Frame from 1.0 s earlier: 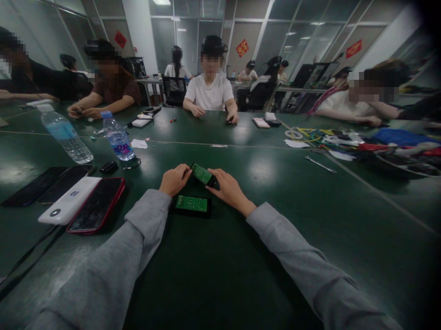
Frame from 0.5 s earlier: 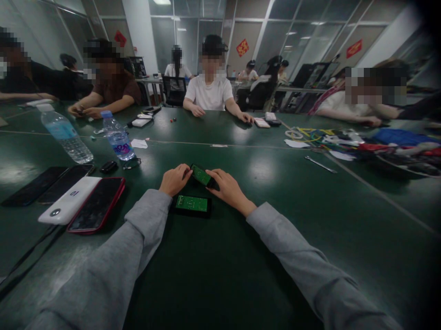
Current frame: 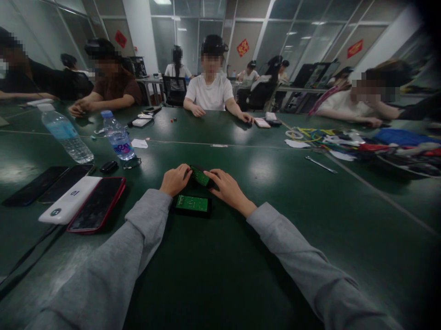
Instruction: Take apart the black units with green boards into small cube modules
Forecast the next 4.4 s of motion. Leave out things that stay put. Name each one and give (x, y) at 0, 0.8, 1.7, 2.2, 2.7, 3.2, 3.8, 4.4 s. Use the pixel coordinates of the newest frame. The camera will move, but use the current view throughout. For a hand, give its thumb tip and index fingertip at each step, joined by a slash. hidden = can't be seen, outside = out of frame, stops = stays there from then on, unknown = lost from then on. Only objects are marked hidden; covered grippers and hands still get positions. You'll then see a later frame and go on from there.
green circuit board module: (200, 177) (197, 178) (192, 174) (192, 172) (193, 172) (194, 171) (193, 169) (186, 170)
left hand: (191, 172)/(189, 172) (190, 174)/(190, 172) (184, 169)/(184, 169) (198, 181)/(193, 163) (197, 180)/(194, 165) (194, 175)/(193, 164) (191, 170)/(189, 163) (183, 164)/(184, 168)
right hand: (211, 187)/(204, 172) (212, 186)/(201, 177) (214, 182)/(210, 170) (211, 182)/(208, 170) (210, 183)/(206, 173) (211, 181)/(208, 171) (213, 178)/(213, 169) (213, 179)/(212, 169)

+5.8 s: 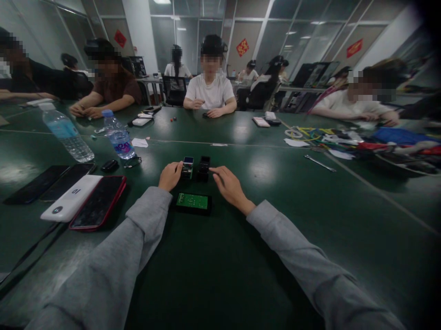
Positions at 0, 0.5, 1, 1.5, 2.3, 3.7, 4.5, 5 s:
green circuit board module: (192, 201) (193, 200) (212, 184) (209, 186) (207, 187) (207, 188) (210, 190) (212, 186)
black plastic casing: (194, 209) (196, 207) (214, 189) (214, 190) (215, 185) (218, 182) (220, 182) (222, 181)
left hand: (182, 163)/(184, 167) (174, 159)/(179, 162) (201, 183)/(194, 181) (199, 180)/(195, 182) (198, 180)/(195, 182) (196, 181)/(196, 180) (203, 196)/(214, 191) (201, 191)/(213, 187)
right hand: (215, 176)/(209, 170) (197, 214)/(199, 196) (218, 195)/(217, 181) (220, 195)/(215, 182) (216, 200)/(215, 181) (231, 183)/(225, 181) (231, 182)/(226, 180) (231, 183)/(228, 178)

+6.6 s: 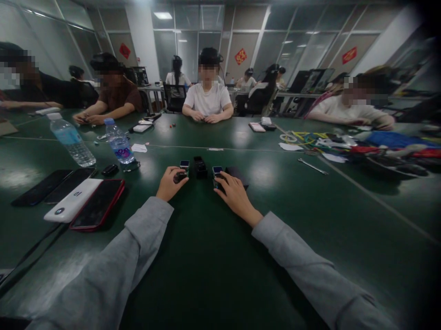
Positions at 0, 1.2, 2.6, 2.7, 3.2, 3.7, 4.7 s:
black plastic casing: (234, 175) (234, 173) (230, 170) (230, 170) (230, 170) (229, 168) (229, 165)
left hand: (186, 178)/(184, 171) (202, 178)/(205, 172) (183, 167)/(182, 163) (183, 167)/(182, 163) (183, 167)/(184, 164) (184, 168)/(185, 162) (204, 184)/(210, 172)
right hand: (217, 189)/(215, 179) (220, 179)/(216, 171) (231, 177)/(232, 168) (232, 177)/(234, 168) (227, 176)/(232, 165) (227, 176)/(230, 165) (221, 180)/(217, 172)

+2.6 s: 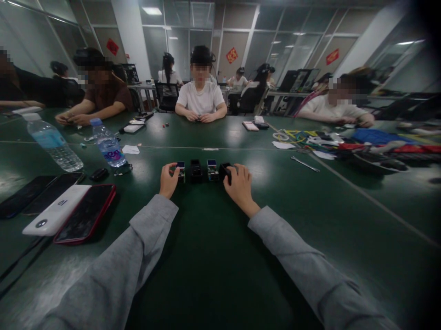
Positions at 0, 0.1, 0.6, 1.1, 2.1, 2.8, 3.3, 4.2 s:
left hand: (178, 169)/(177, 165) (178, 169)/(177, 165) (178, 169)/(178, 166) (179, 170)/(180, 164) (200, 187)/(206, 174) (178, 173)/(176, 165) (182, 182)/(179, 165) (171, 175)/(174, 168)
right hand: (228, 178)/(228, 169) (229, 178)/(230, 169) (223, 177)/(227, 166) (223, 177)/(226, 166) (217, 181)/(213, 174) (228, 174)/(227, 167) (218, 180)/(215, 172) (226, 176)/(227, 166)

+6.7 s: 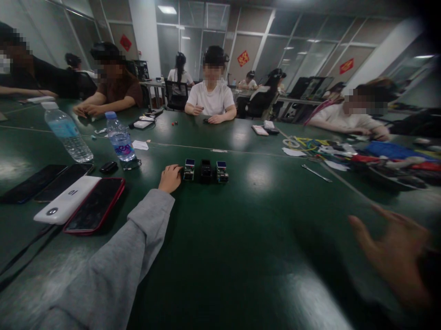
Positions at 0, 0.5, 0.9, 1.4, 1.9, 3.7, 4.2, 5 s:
green circuit board module: (222, 171) (222, 170) (226, 172) (227, 173) (228, 175) hidden hidden (195, 214)

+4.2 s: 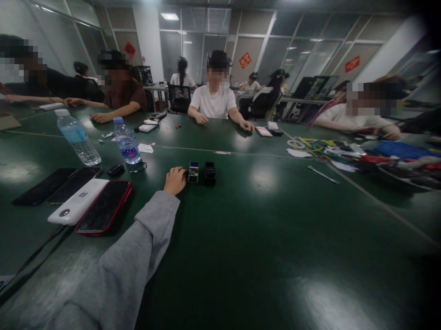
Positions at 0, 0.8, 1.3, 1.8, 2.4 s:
black plastic casing: (209, 173) (209, 173) (209, 173) (214, 174) (218, 176)
green circuit board module: hidden (200, 215) (190, 221) stops
black plastic casing: hidden (203, 223) (193, 229) stops
left hand: (184, 176)/(188, 171) (185, 176)/(188, 171) (189, 177)/(190, 170) (192, 177)/(191, 172) (193, 178)/(191, 175)

